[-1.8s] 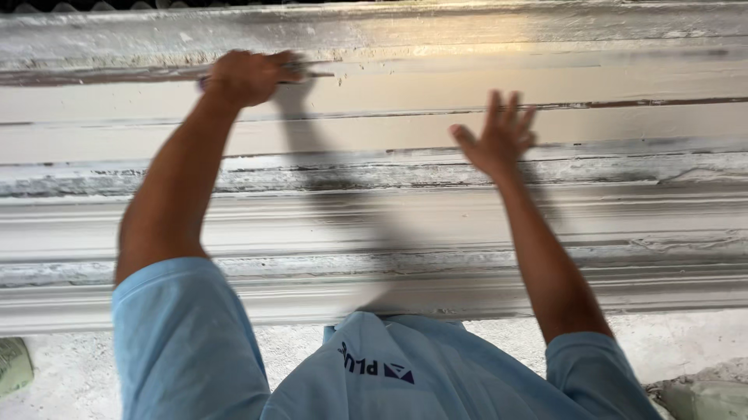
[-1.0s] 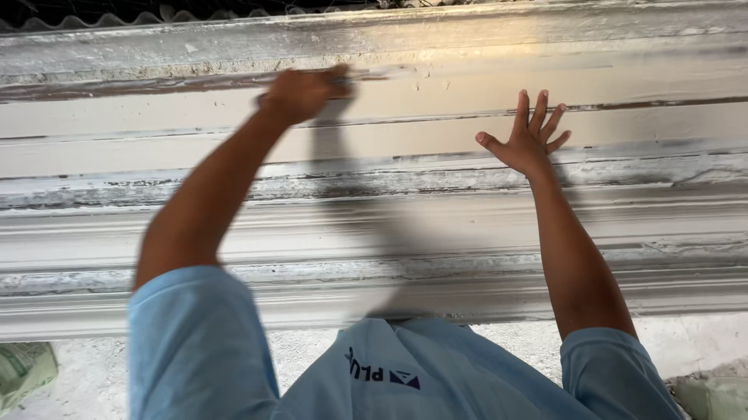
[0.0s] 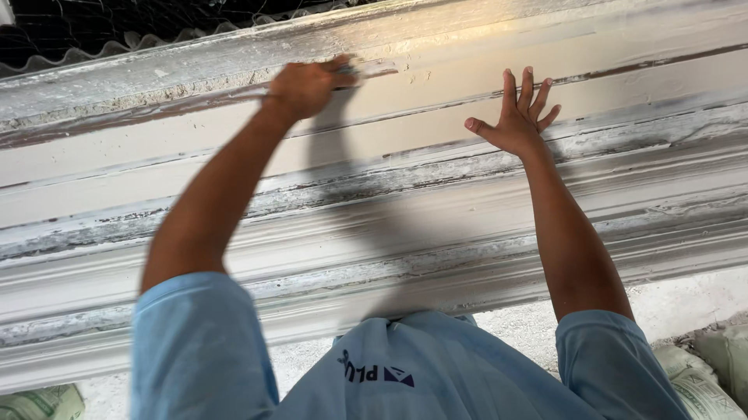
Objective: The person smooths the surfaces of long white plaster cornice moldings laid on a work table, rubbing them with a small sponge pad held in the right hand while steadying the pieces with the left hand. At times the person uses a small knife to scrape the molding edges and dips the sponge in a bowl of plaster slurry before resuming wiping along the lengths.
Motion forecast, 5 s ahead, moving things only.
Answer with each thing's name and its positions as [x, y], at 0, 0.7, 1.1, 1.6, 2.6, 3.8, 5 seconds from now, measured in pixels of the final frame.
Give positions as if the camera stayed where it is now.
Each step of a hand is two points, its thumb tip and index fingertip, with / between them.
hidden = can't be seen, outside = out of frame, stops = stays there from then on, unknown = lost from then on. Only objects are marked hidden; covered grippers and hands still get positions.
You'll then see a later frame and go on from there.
metal scraper with purple handle: [325, 79] [300, 89] [404, 62] [423, 53] [427, 78] [441, 60] [393, 71]
left hand: [318, 87]/[352, 84] [303, 90]/[333, 92] [408, 66]/[431, 67] [427, 58]/[453, 56] [419, 90]/[443, 85] [442, 62]/[439, 66] [412, 73]/[432, 66]
right hand: [464, 125]/[509, 70] [460, 125]/[506, 71] [462, 123]/[507, 69] [452, 125]/[497, 71] [582, 100]/[641, 51] [587, 99]/[649, 47] [573, 95]/[635, 45]

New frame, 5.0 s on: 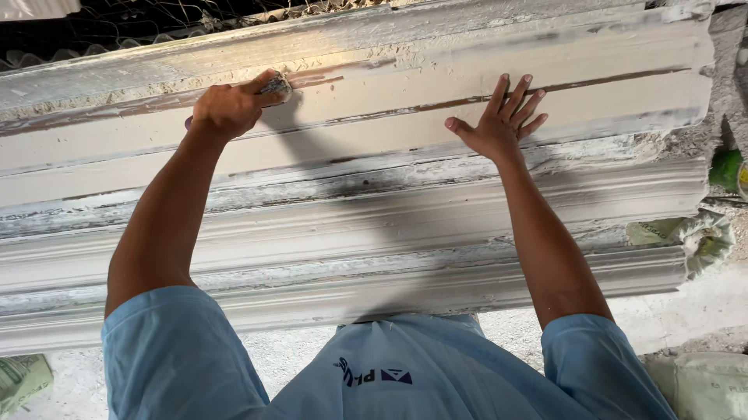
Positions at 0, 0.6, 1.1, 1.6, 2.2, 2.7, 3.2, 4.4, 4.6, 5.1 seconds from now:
metal scraper with purple handle: [255, 96] [319, 84] [308, 87] [325, 75] [278, 92] [242, 101] [377, 85] [430, 66] [364, 79] [454, 72]
left hand: [276, 97]/[298, 91] [324, 86]/[349, 84] [340, 83]/[341, 55] [353, 66]/[367, 63] [287, 99]/[321, 91] [259, 103]/[280, 90] [375, 91]/[413, 83] [432, 71]/[459, 68] [367, 85]/[404, 80] [448, 83]/[470, 82]
right hand: [444, 123]/[509, 76] [440, 124]/[503, 77] [440, 123]/[505, 75] [441, 121]/[508, 71] [438, 123]/[503, 73] [443, 126]/[509, 76] [457, 127]/[523, 77] [675, 67]/[688, 75] [672, 73]/[672, 97] [697, 74]/[672, 87]

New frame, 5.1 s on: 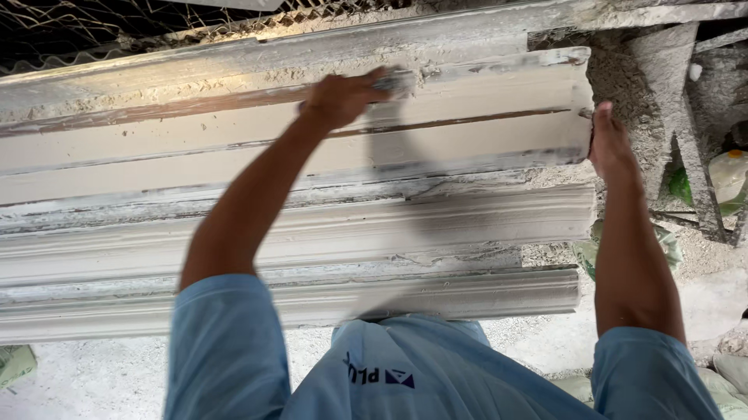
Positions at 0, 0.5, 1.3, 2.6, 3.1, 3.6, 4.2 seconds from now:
metal scraper with purple handle: [372, 89] [405, 76] [327, 93] [342, 95] [372, 86] [444, 87] [487, 72]
left hand: [366, 100]/[388, 98] [402, 83]/[437, 84] [329, 100]/[355, 98] [366, 102]/[380, 98] [411, 99]/[418, 85] [467, 95]/[480, 83] [510, 81]/[517, 85]
right hand: [599, 96]/[586, 107] [617, 89]/[604, 100] [537, 103]/[599, 80] [509, 123]/[595, 78] stops

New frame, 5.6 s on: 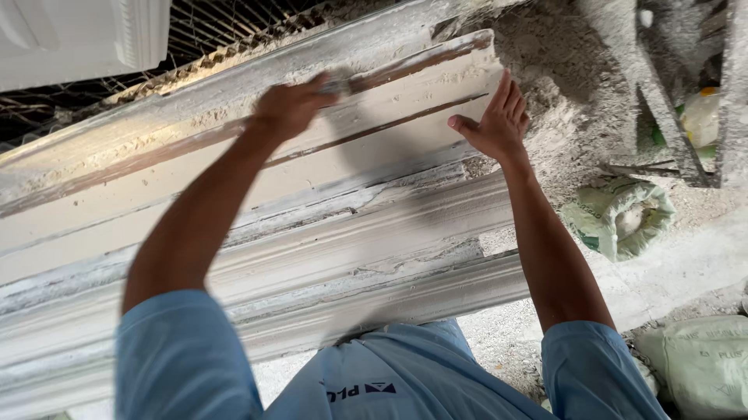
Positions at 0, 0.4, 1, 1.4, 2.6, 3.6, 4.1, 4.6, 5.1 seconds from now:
metal scraper with purple handle: [311, 98] [405, 67] [415, 59] [313, 98] [370, 59] [431, 285] [388, 345] [390, 336] [377, 329]
left hand: [332, 101]/[351, 92] [419, 71]/[447, 72] [429, 63]/[450, 60] [326, 99]/[354, 89] [383, 56]/[388, 45] [437, 292]/[441, 283] [408, 339]/[407, 334] [399, 319]/[398, 316] [379, 313]/[379, 314]
right hand: [439, 118]/[511, 57] [440, 120]/[513, 52] [437, 114]/[514, 45] [437, 114]/[514, 48] [450, 135]/[498, 96] [490, 324]/[498, 306] [453, 392]/[461, 374] [475, 409]/[475, 390] [446, 390]/[447, 371]

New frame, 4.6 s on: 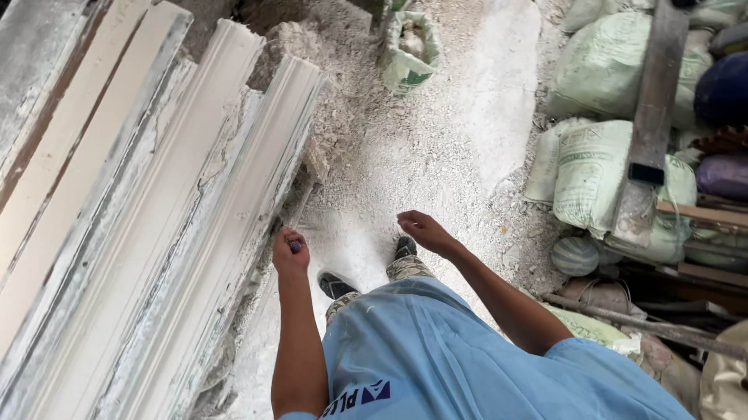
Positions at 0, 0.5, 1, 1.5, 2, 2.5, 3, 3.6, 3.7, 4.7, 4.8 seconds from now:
metal scraper with purple handle: [291, 239] [289, 251] [320, 248] [304, 168] [287, 131] [210, 63] [169, 30] [196, 41] [171, 26] [158, 18] [132, 6]
left hand: [279, 218]/[278, 219] [273, 236]/[276, 239] [323, 254]/[327, 244] [319, 187]/[301, 166] [303, 146]/[280, 132] [230, 84]/[201, 58] [190, 33]/[172, 29] [201, 32]/[178, 30] [189, 23]/[171, 21] [168, 14]/[150, 15] [154, 6]/[141, 7]
right hand: [401, 223]/[397, 218] [362, 229]/[359, 223] [345, 229]/[349, 230] [350, 157]/[350, 154] [340, 77]/[332, 67] [258, 22]/[257, 21] [153, 14]/[160, 22] [167, 25]/[163, 22] [167, 24]/[173, 28] [158, 23]/[176, 29] [156, 17]/[169, 23]

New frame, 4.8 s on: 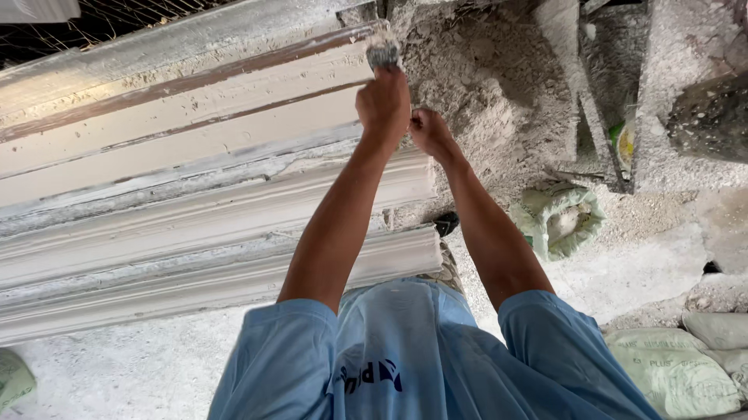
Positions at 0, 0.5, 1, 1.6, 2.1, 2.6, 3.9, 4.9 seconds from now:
metal scraper with purple handle: [385, 71] [383, 91] [398, 104] [393, 68] [406, 102] [374, 133] [391, 137] [384, 318]
left hand: [402, 91]/[392, 78] [395, 99]/[386, 69] [409, 109]/[396, 83] [405, 77]/[395, 61] [416, 111]/[409, 94] [360, 160]/[385, 132] [395, 145]/[397, 137] [374, 332]/[379, 318]
right hand: [391, 105]/[396, 114] [397, 108]/[395, 118] [387, 112]/[394, 119] [397, 110]/[400, 120] [392, 91]/[382, 97] [411, 120]/[405, 119] [483, 142]/[476, 127] [437, 325]/[438, 298]

